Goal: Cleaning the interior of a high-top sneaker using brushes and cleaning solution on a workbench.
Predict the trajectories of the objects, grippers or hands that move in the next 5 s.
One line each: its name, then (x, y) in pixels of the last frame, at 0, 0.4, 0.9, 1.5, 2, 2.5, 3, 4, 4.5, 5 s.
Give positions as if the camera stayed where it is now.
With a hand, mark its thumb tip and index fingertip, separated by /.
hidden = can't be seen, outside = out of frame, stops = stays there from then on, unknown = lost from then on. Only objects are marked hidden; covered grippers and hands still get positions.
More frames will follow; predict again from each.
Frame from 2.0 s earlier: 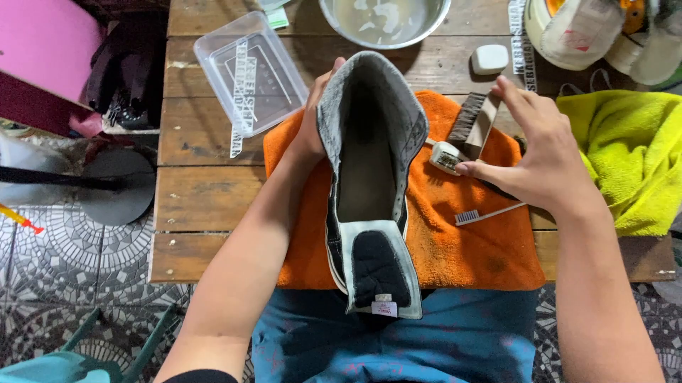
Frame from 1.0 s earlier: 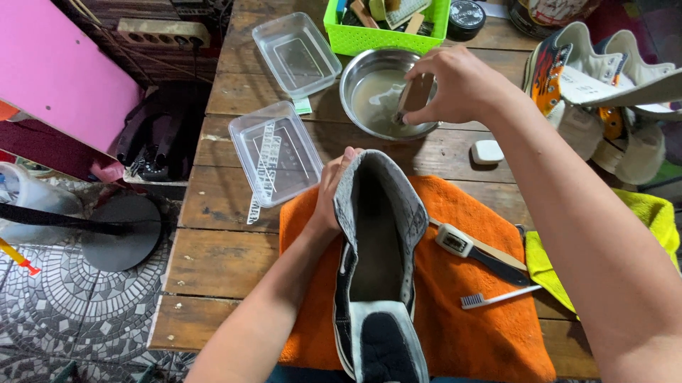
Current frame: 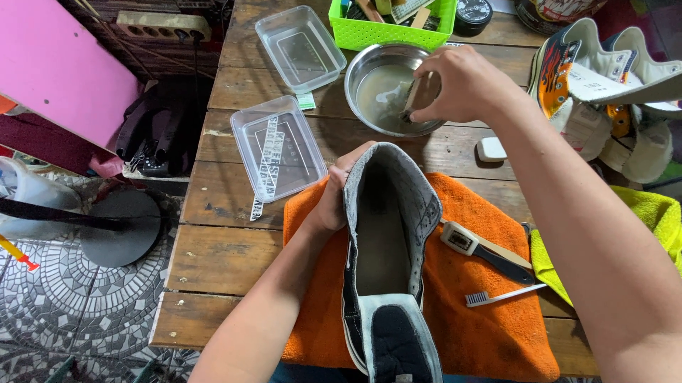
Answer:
black high-top sneaker with grey lining: (386, 261) (384, 263) (385, 264) (369, 269) (368, 269) (373, 266) (374, 265) (378, 269) stops
wooden block scrub brush: (422, 96) (434, 84) (476, 92) (385, 231) (380, 225) (388, 230) (383, 220) (383, 219) (387, 226) (382, 224)
left hand: (332, 170)/(398, 163) (329, 165)/(398, 161) (336, 152)/(395, 166) (329, 154)/(396, 158) (327, 157)/(393, 167) (331, 161)/(394, 173) (335, 161)/(397, 171) (338, 161)/(399, 173) (338, 159)/(399, 173) (335, 164)/(398, 180)
right hand: (413, 122)/(417, 78) (422, 113)/(429, 61) (468, 112)/(482, 68) (380, 271)/(375, 212) (389, 256)/(372, 202) (396, 263)/(385, 234) (382, 245)/(391, 217) (385, 245)/(403, 226) (384, 255)/(377, 223) (377, 250)/(391, 224)

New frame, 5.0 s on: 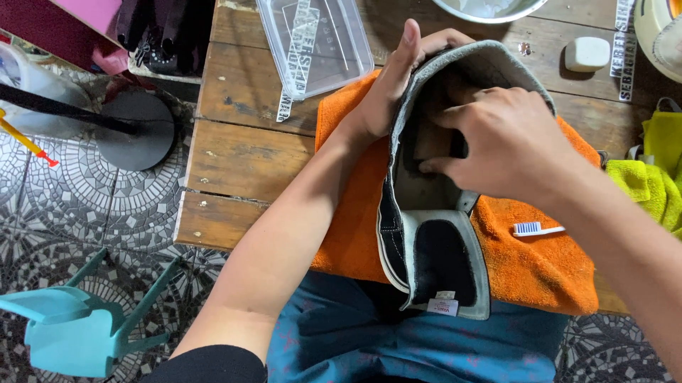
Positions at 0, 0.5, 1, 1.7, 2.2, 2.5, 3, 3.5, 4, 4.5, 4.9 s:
wooden block scrub brush: (435, 135) (438, 148) (434, 137) (432, 138) (437, 137) (435, 139) (441, 143) (449, 138) (444, 137) (445, 158) (449, 165)
left hand: (413, 25)/(483, 67) (414, 22)/(483, 64) (412, 27)/(479, 61) (411, 29)/(474, 58) (407, 34)/(473, 50) (407, 38)/(449, 72) (402, 39)/(437, 72) (406, 34)/(468, 43) (415, 46)/(439, 58) (420, 22)/(426, 70) (416, 36)/(419, 72)
right hand: (425, 164)/(444, 137) (432, 183)/(428, 147) (431, 156)/(459, 142) (467, 165)/(468, 164) (468, 164)/(465, 162) (463, 159)/(465, 154) (457, 179)/(476, 183) (458, 151)/(459, 135) (450, 160)/(483, 132) (465, 162)/(465, 149) (466, 159)/(465, 152)

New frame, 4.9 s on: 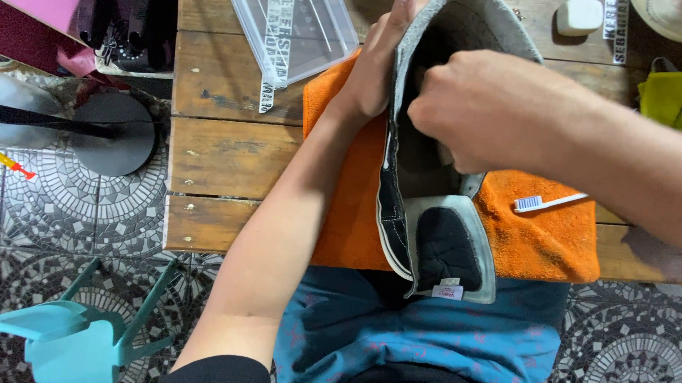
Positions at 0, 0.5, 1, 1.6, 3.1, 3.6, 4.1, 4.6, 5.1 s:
wooden block scrub brush: (443, 144) (443, 117) (433, 140) (434, 110) (430, 139) (427, 144) (426, 129) (426, 140) (423, 119)
left hand: (401, 4)/(406, 46) (399, 6)/(412, 44) outside/(399, 43) (402, 2)/(410, 39) outside/(446, 33) outside/(442, 37) outside/(459, 30) outside/(430, 42) outside/(425, 42)
right hand: (461, 136)/(459, 129) (470, 125)/(473, 116) (461, 168)/(457, 148) (435, 145)/(447, 123) (438, 168)/(419, 142) (437, 173)/(446, 164) (419, 158)/(424, 137) (430, 177)/(447, 163) (433, 144)/(448, 133)

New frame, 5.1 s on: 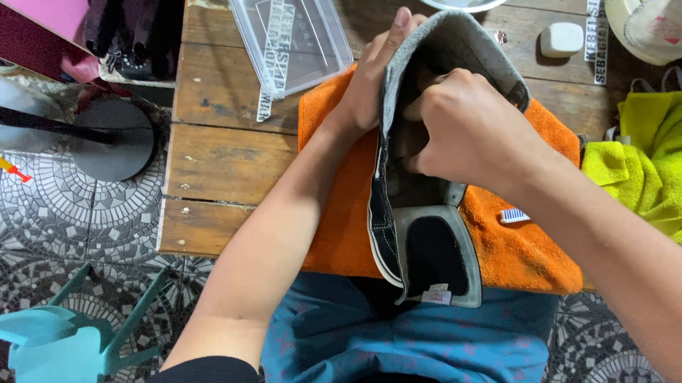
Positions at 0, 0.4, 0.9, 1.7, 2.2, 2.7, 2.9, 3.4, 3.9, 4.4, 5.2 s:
wooden block scrub brush: (412, 133) (420, 132) (422, 133) (426, 144) (428, 151) (427, 158) (428, 134) (425, 161) (428, 135) (427, 156) (426, 157)
left hand: (404, 9)/(413, 62) (403, 10)/(417, 60) (402, 7)/(407, 59) (405, 15)/(410, 66) (405, 18)/(414, 67) (404, 16)/(413, 66) (403, 16)/(416, 66) (406, 13)/(408, 64) (409, 17)/(419, 63) (405, 22)/(409, 62) (404, 25)/(401, 60)
right hand: (422, 157)/(436, 147) (435, 150)/(446, 130) (456, 167)/(458, 166) (442, 150)/(441, 148) (449, 153)/(449, 141) (445, 180)/(449, 160) (452, 151)/(456, 132) (434, 192)/(443, 170) (437, 154)/(448, 147) (438, 179)/(444, 158) (454, 165)/(453, 147)

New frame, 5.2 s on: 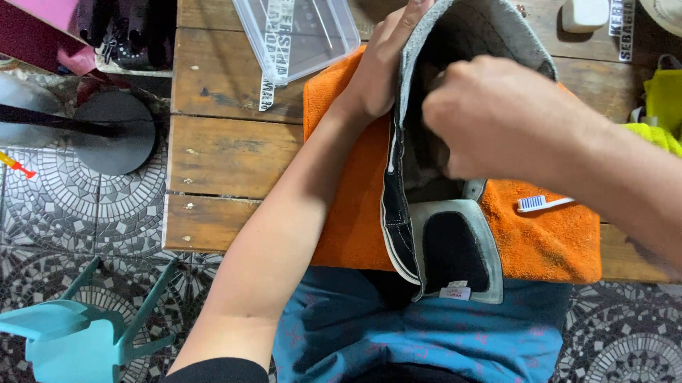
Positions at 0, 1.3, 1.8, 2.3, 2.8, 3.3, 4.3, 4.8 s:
wooden block scrub brush: (439, 144) (434, 128) (435, 154) (425, 118) (426, 129) (427, 140) (440, 145) (442, 137)
left hand: outside/(412, 39) outside/(418, 42) outside/(437, 41) outside/(433, 40) outside/(435, 40) outside/(456, 34) outside/(419, 43) outside/(442, 36)
right hand: (470, 152)/(469, 133) (458, 145)/(466, 126) (447, 172)/(458, 155) (447, 125)/(458, 112) (463, 127)/(463, 118) (466, 164)/(460, 165) (461, 163)/(473, 156) (442, 161)/(449, 142)

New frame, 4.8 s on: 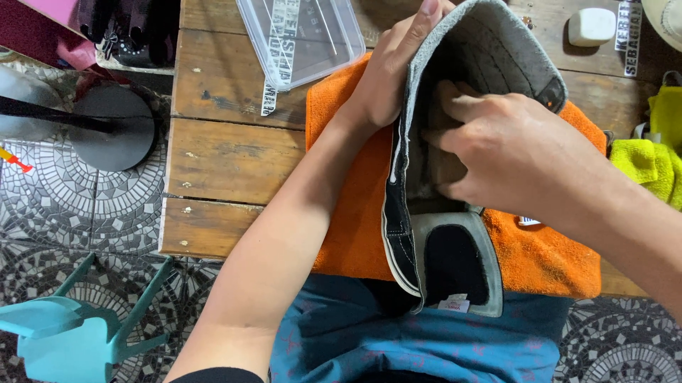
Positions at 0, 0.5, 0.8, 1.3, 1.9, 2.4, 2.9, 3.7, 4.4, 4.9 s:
black high-top sneaker with grey lining: (448, 162) (451, 161) (449, 163) (454, 158) (451, 159) (450, 165) (450, 179) (454, 195) (444, 191) (437, 188)
wooden block scrub brush: (448, 149) (438, 158) (443, 136) (661, 119) (577, 69) (564, 104) stops
slim wooden-handled brush: hidden hidden hidden (570, 158) (570, 158) (570, 158) (570, 158) (544, 144) (440, 157) (431, 142)
small brush with white head and black handle: hidden hidden hidden (554, 163) (554, 163) (554, 163) (554, 163) (540, 176) (562, 178) (562, 178)
left hand: (427, 1)/(452, 51) outside/(452, 49) outside/(429, 50) outside/(449, 48) outside/(428, 55) (440, 9)/(406, 63) (447, 24)/(418, 72) (424, 9)/(427, 88) (419, 7)/(446, 79) (425, 12)/(401, 76)
right hand: (448, 175)/(455, 156) (453, 193)/(460, 191) (463, 162)/(470, 147) (634, 114)/(643, 60) (585, 101)/(641, 27) (621, 220)/(626, 197) (599, 185)/(596, 175) (555, 173)/(563, 181) (474, 205)/(462, 171) (459, 215)/(445, 167)

